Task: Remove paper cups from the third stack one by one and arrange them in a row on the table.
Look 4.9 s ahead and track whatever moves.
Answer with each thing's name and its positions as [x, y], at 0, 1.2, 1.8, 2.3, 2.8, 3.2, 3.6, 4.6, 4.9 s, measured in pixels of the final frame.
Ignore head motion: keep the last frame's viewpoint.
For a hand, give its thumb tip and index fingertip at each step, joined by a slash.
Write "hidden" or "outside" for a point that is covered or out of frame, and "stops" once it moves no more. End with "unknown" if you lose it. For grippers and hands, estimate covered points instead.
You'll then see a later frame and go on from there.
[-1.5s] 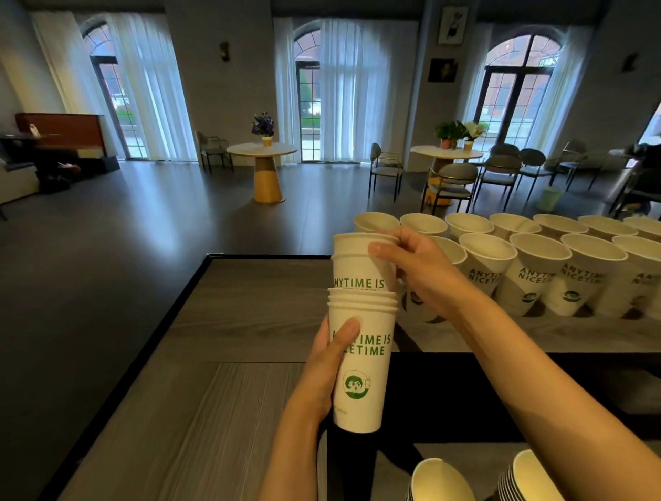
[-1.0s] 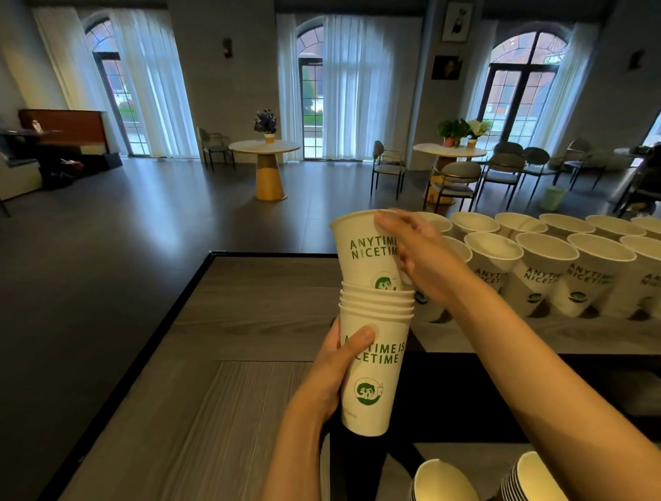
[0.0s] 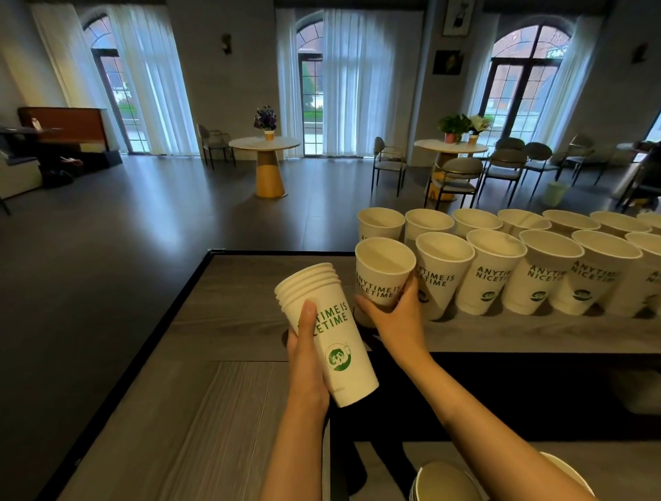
white paper cup with green print: [382, 279] [385, 269] [377, 264] stops
white paper cup with green print: hidden hidden hidden [295, 251] [308, 226] [315, 258] [325, 247] [334, 243] [331, 217]
short stack of white paper cups: [330, 336] [338, 336] [278, 354] [272, 355] [271, 351] [251, 349] [259, 348] [271, 346] [268, 348]
left hand: [317, 302]/[320, 310] [336, 300]/[332, 300] [287, 310]/[299, 311] [291, 314]/[288, 298] [288, 312]/[287, 302] [249, 306]/[268, 309] [251, 311]/[280, 313] [268, 305]/[281, 309] [275, 308]/[278, 295]
right hand: [354, 300]/[395, 266] [382, 311]/[397, 296] [307, 270]/[293, 274] [308, 220]/[299, 258] [282, 229]/[318, 216] [290, 280]/[326, 250] [301, 277]/[336, 255] [314, 274]/[338, 270] [303, 284]/[287, 282]

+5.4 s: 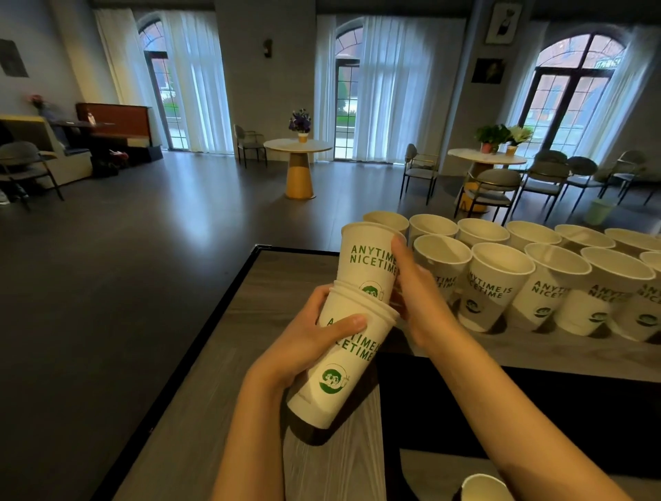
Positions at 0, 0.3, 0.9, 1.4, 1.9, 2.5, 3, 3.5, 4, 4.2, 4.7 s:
white paper cup with green print: [368, 260] [384, 246] [383, 269] stops
white paper cup with green print: hidden hidden hidden hidden hidden [308, 195] [335, 239] [339, 239] [339, 223] stops
short stack of white paper cups: [341, 355] [333, 353] [308, 336] [324, 325] [334, 324] [331, 321] [335, 319] [334, 319] [325, 297] [314, 283] [325, 269]
left hand: [365, 321]/[352, 290] [357, 312]/[339, 292] [315, 295]/[304, 293] [324, 290]/[303, 270] [310, 271]/[311, 289] [309, 162]/[283, 173] [358, 219]/[324, 211] [343, 249]/[331, 216] [340, 335]/[329, 283] [332, 310]/[310, 266] [335, 297]/[314, 266]
right hand: [388, 238]/[369, 256] [361, 250]/[395, 232] [359, 295]/[395, 273] [359, 314]/[380, 292] [308, 356]/[332, 312] [308, 342]/[334, 304] [307, 339]/[335, 302] [307, 341]/[338, 298] [303, 332]/[337, 288] [306, 333]/[345, 292] [310, 334]/[339, 292]

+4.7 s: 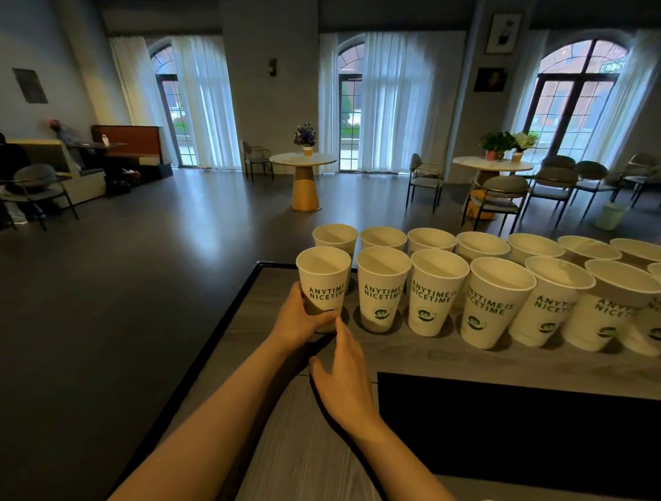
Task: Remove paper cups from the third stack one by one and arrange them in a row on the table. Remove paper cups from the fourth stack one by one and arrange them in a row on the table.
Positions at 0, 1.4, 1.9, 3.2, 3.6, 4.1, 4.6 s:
tall stack of white paper cups: hidden outside outside [280, 443] [215, 374] [197, 364] [201, 363]
white paper cup with green print: hidden hidden hidden [321, 272] [261, 232] [291, 253] [293, 260]
left hand: [335, 315]/[314, 283] outside outside/[617, 481] [315, 418]/[323, 370] [232, 345]/[252, 344] [223, 348]/[249, 341] [222, 348]/[250, 340]
right hand: [310, 354]/[338, 311] outside outside [308, 292]/[305, 270] [220, 257]/[273, 220] [260, 262]/[301, 247] [277, 292]/[286, 290]

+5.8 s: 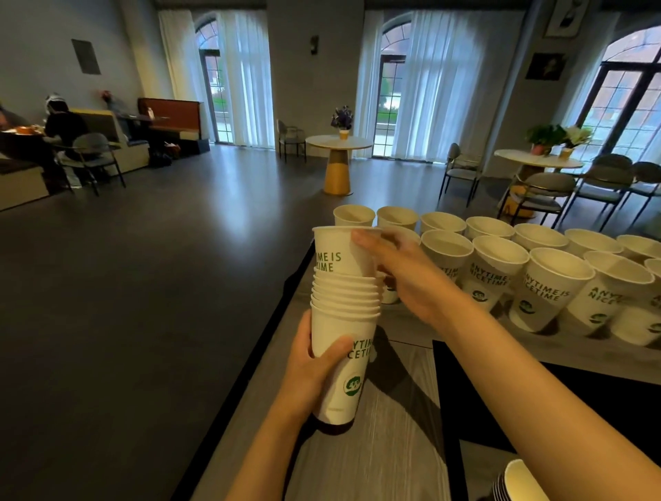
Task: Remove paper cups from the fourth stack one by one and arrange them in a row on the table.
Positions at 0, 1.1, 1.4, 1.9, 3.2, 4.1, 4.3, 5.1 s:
tall stack of white paper cups: [343, 349] [298, 328] [297, 328] [299, 329] [366, 415] [302, 396] [301, 396] [363, 417]
white paper cup with green print: [345, 254] [336, 279] [334, 274] [344, 260] [348, 240] stops
white paper cup with green print: hidden hidden hidden hidden [387, 295] [341, 292] [341, 291] [339, 286]
left hand: [354, 341]/[338, 305] [292, 310]/[291, 302] [292, 309]/[291, 304] [294, 309]/[294, 304] [393, 399]/[361, 354] [295, 370]/[306, 361] [296, 370]/[306, 360] [374, 411]/[361, 373]
right hand: [349, 234]/[357, 230] [320, 300]/[353, 268] [303, 307]/[348, 280] [324, 291]/[358, 268] [400, 280]/[384, 280] [321, 310]/[354, 270] [325, 323]/[350, 288] [395, 336]/[384, 333]

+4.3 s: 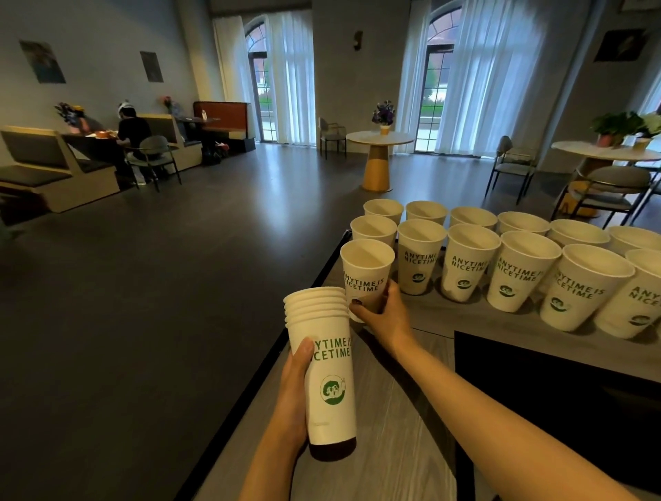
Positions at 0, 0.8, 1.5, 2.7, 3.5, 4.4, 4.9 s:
tall stack of white paper cups: [324, 367] [377, 387] [402, 408] [388, 404] [415, 375] [427, 377] [428, 379]
white paper cup with green print: [366, 279] [382, 277] stops
white paper cup with green print: hidden hidden [410, 331] [421, 292] [449, 283] stops
white paper cup with green print: hidden hidden hidden hidden hidden [402, 293] [383, 327]
left hand: [319, 341]/[331, 339] [383, 379]/[379, 352] [415, 407]/[390, 359] [399, 396]/[384, 370] [393, 311]/[382, 292] [346, 241]/[314, 257] [370, 300]/[347, 310]
right hand: [350, 308]/[376, 277] [412, 319]/[402, 316] [408, 327]/[421, 297] [399, 324]/[433, 293] [393, 417]/[408, 359] [403, 404]/[426, 362] [408, 407]/[427, 360]

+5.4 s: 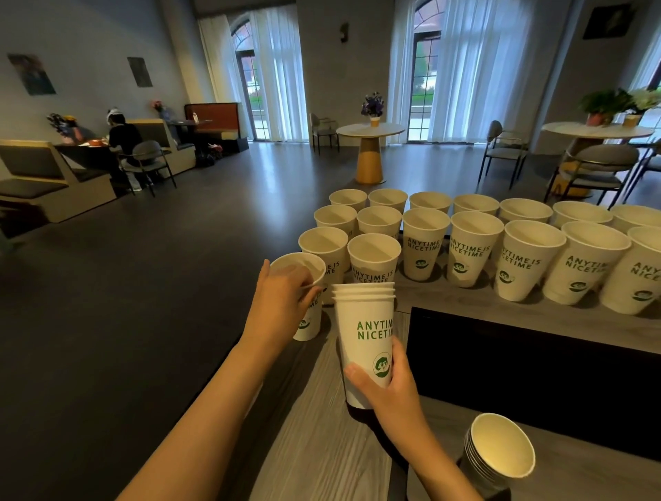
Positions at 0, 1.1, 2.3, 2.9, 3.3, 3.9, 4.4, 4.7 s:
tall stack of white paper cups: [366, 345] [393, 344] [434, 342] [404, 386] [380, 387] [368, 379] [372, 370] [346, 357]
white paper cup with green print: hidden [361, 237] [362, 309] [360, 301] stops
white paper cup with green print: hidden hidden hidden [374, 305] [262, 321] [256, 354] [268, 339] [270, 337]
left hand: [318, 284]/[309, 293] [327, 206]/[328, 218] [344, 311]/[351, 280] [345, 276]/[353, 285] [223, 292]/[217, 299] [285, 379]/[245, 307] [291, 377]/[256, 334] [297, 391]/[237, 333]
right hand: [345, 370]/[368, 328] [374, 369]/[398, 325] [404, 361]/[439, 321] [392, 431]/[402, 352] [359, 438]/[391, 367] [344, 428]/[382, 372] [341, 419]/[380, 366] [317, 406]/[360, 350]

